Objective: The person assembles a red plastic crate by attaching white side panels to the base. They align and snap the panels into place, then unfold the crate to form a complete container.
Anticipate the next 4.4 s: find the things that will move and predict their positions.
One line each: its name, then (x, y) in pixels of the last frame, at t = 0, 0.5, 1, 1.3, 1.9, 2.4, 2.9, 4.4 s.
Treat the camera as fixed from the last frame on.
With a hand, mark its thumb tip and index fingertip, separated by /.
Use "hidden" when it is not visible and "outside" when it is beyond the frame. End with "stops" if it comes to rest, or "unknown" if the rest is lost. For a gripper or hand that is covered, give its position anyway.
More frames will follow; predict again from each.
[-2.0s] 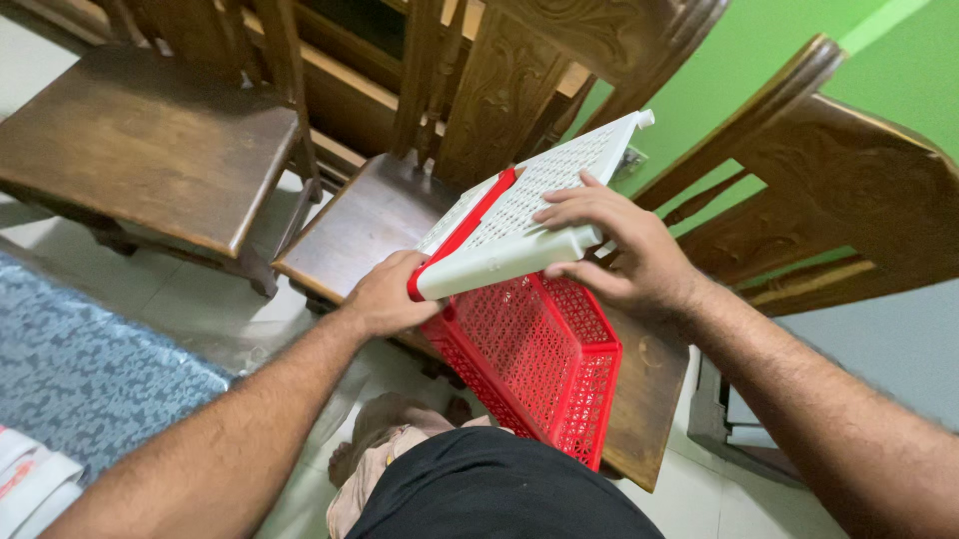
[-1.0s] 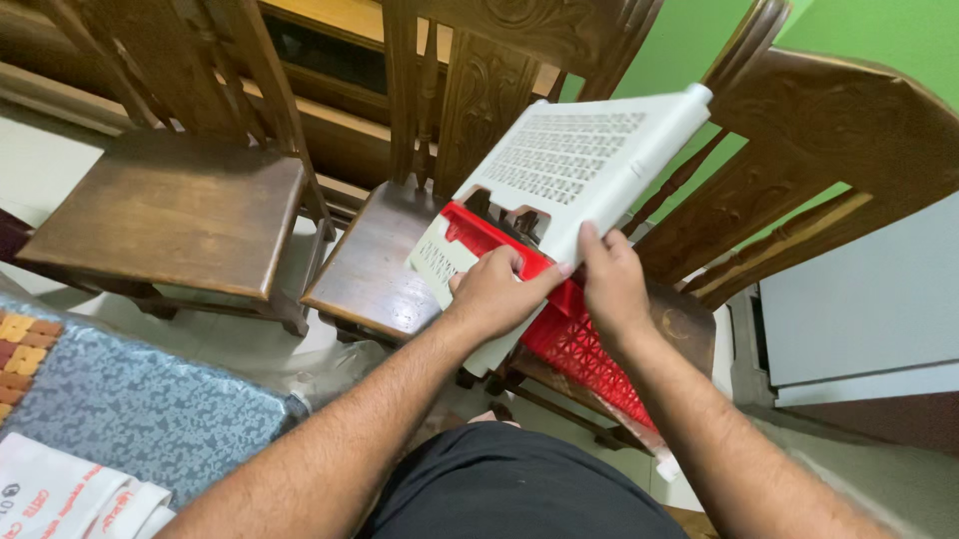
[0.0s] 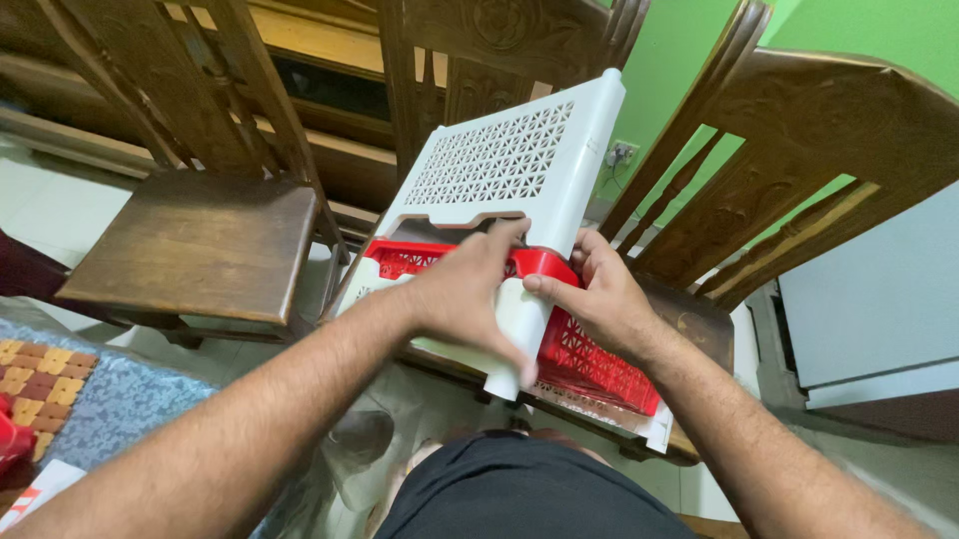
red plastic crate with white side panels: (532, 266) (514, 259) (515, 275) (507, 286) (487, 215) (456, 214) (493, 312) (382, 326)
left hand: (529, 375)/(520, 217) (494, 175)/(472, 238) (505, 191)/(489, 255) (499, 205)/(480, 252) (411, 93)/(411, 115) (505, 299)/(368, 236) (458, 228)/(364, 229) (343, 223)/(162, 210)
right hand: (533, 280)/(544, 238) (515, 366)/(515, 228) (522, 303)/(527, 259) (544, 332)/(524, 247) (469, 253)/(468, 216) (423, 231)/(429, 214) (458, 238)/(422, 186) (487, 357)/(485, 339)

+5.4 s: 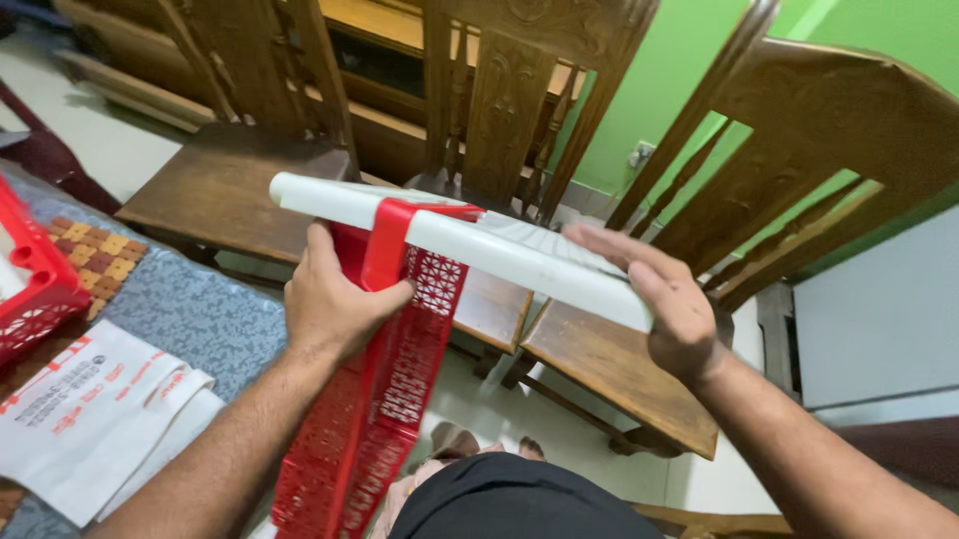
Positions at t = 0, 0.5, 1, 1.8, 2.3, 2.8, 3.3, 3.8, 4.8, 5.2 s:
red plastic crate with white side panels: (402, 322) (419, 286) (406, 328) (402, 320) (395, 320) (401, 332) (407, 336) (414, 303) (447, 306) (455, 319)
left hand: (407, 283)/(339, 237) (437, 292)/(369, 246) (424, 292)/(355, 244) (412, 278)/(355, 227) (403, 283)/(344, 239) (409, 305)/(346, 247) (414, 313)/(347, 264) (427, 306)/(365, 263) (467, 309)/(446, 278) (481, 318)/(475, 274)
right hand: (631, 271)/(585, 230) (734, 287)/(641, 253) (822, 308)/(711, 272) (776, 242)/(675, 226) (836, 259)/(708, 236) (763, 271)/(656, 257) (728, 265)/(625, 260) (738, 271)/(634, 282) (506, 313)/(505, 303) (502, 318)/(499, 324)

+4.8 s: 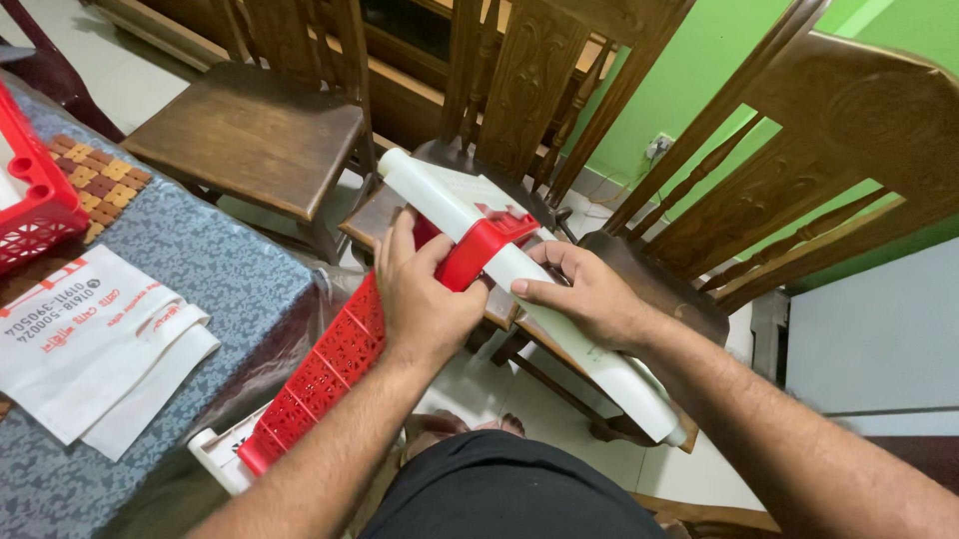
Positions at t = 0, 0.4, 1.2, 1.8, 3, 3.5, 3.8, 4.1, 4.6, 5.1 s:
red plastic crate with white side panels: (457, 273) (466, 287) (467, 307) (463, 292) (478, 224) (485, 191) (465, 187) (457, 186) (461, 197) (466, 201)
left hand: (477, 278)/(459, 244) (493, 288)/(493, 243) (419, 268)/(419, 275) (415, 229)/(411, 239) (420, 192)/(416, 194) (418, 215)/(400, 218) (393, 210)/(388, 219) (391, 210)/(387, 221) (398, 215)/(397, 231) (415, 231)/(397, 241)
right hand: (518, 287)/(516, 278) (514, 291)/(507, 298) (513, 320)/(518, 292) (494, 393)/(490, 346) (603, 209)/(636, 203) (610, 180)/(624, 187) (518, 254)/(556, 203) (477, 282)/(475, 231) (497, 284)/(486, 232) (501, 292)/(492, 238)

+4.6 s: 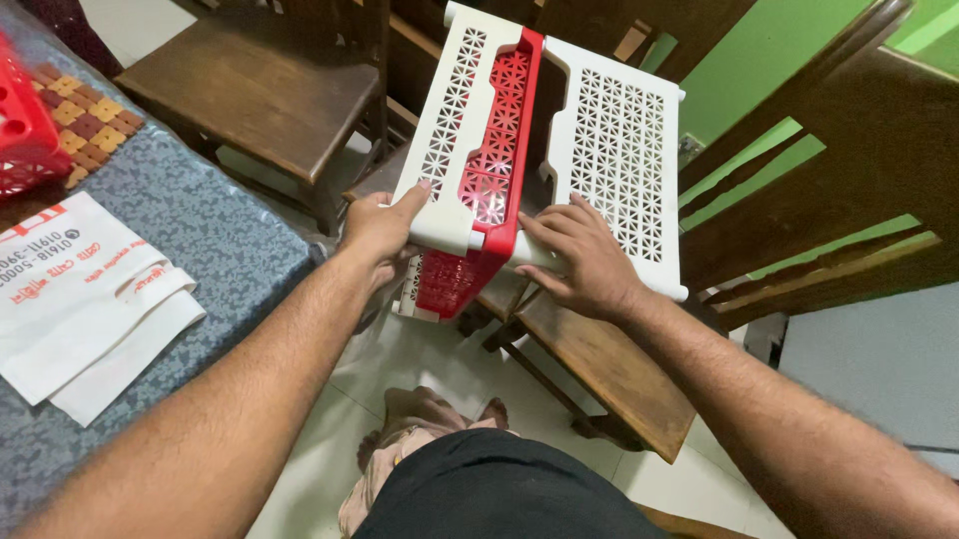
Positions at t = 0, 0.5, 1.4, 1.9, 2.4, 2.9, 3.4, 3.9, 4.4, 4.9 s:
red plastic crate with white side panels: (498, 172) (503, 177) (489, 167) (484, 165) (490, 178) (488, 226) (538, 185) (600, 211) (644, 194) (658, 137)
left hand: (426, 182)/(421, 199) (443, 202)/(420, 211) (496, 274)/(388, 176) (489, 257)/(389, 196) (466, 306)/(366, 233) (445, 193)/(422, 185) (481, 185)/(469, 160) (531, 250)/(515, 246) (618, 157)/(588, 63) (635, 105)/(616, 67)
right hand: (525, 270)/(521, 213) (527, 279)/(526, 221) (497, 275)/(504, 222) (489, 282)/(491, 224) (609, 230)/(660, 195) (635, 251)/(653, 230) (720, 171)/(723, 166) (749, 121)/(765, 115) (769, 104)/(770, 97) (666, 137)/(704, 84)

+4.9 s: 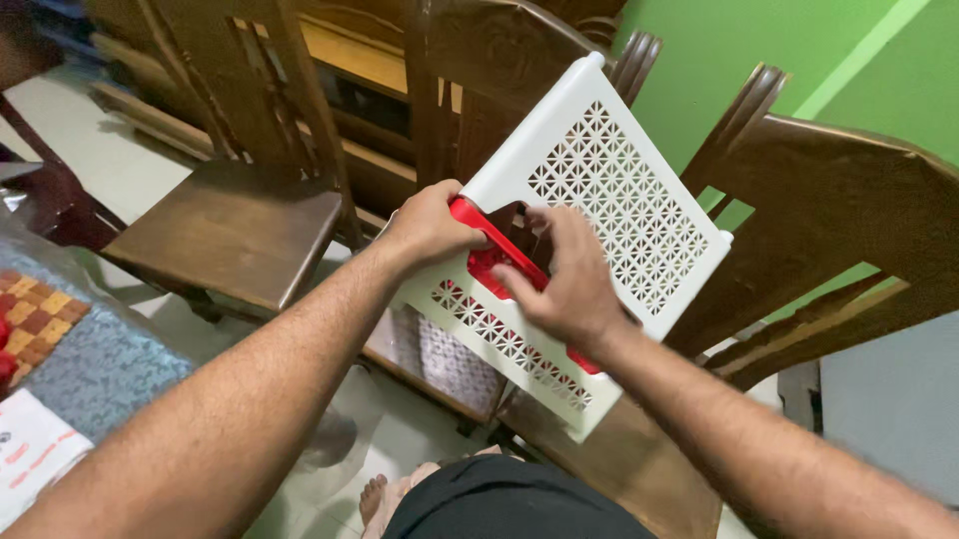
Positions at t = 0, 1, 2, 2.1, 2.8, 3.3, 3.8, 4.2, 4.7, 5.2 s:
red plastic crate with white side panels: (509, 269) (459, 234) (479, 249) (472, 246) (438, 242) (464, 259) (486, 263) (412, 246) (392, 253) (385, 263)
left hand: (483, 242)/(466, 209) (469, 109)/(427, 9) (500, 130)/(478, 82) (505, 123)/(503, 41) (412, 271)/(394, 208) (399, 293)/(375, 228) (410, 223)/(367, 202) (391, 177)/(380, 139) (320, 139)/(329, 168) (331, 153)/(328, 183)
right hand: (504, 276)/(536, 218) (408, 286)/(484, 203) (402, 269)/(474, 252) (397, 268)/(475, 250) (406, 253)/(454, 254) (442, 116)/(449, 62) (498, 61)/(512, 86) (548, 104)/(531, 138) (544, 147)/(517, 177) (542, 170)/(518, 199)

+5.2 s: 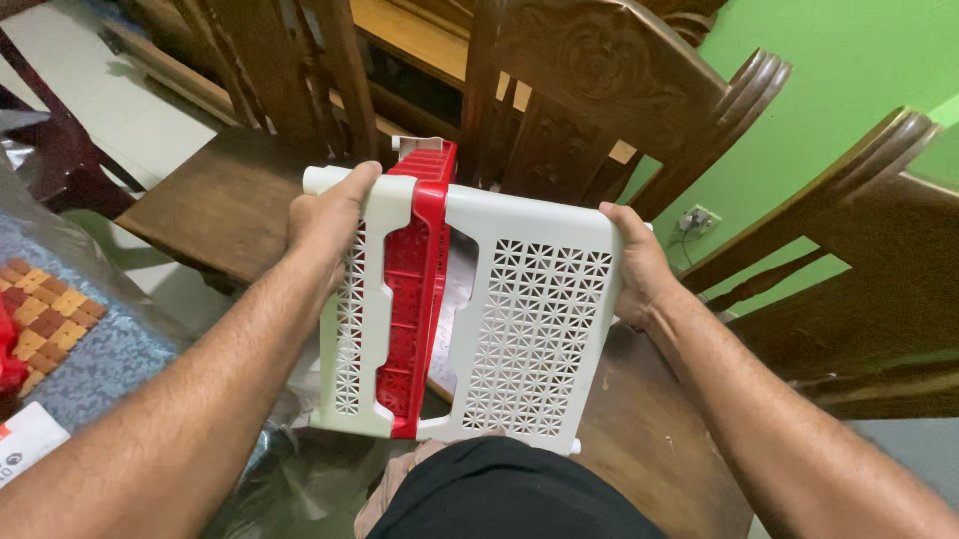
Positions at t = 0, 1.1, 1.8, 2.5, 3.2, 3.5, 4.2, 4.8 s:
red plastic crate with white side panels: (423, 292) (435, 282) (427, 281) (423, 280) (490, 311) (482, 345) (485, 343) (566, 388)
left hand: (372, 168)/(363, 196) (383, 187)/(380, 205) (372, 208)/(365, 228) (384, 231)/(320, 179) (359, 270)/(350, 273) (444, 344)/(420, 271) (433, 436)/(422, 411) (552, 531)/(538, 517)
right hand: (606, 202)/(571, 226) (511, 272)/(532, 257) (474, 281)/(508, 274) (470, 274)/(498, 253) (441, 280)/(452, 241) (417, 315)/(424, 294) (605, 339)/(740, 387) (693, 405)/(681, 408)

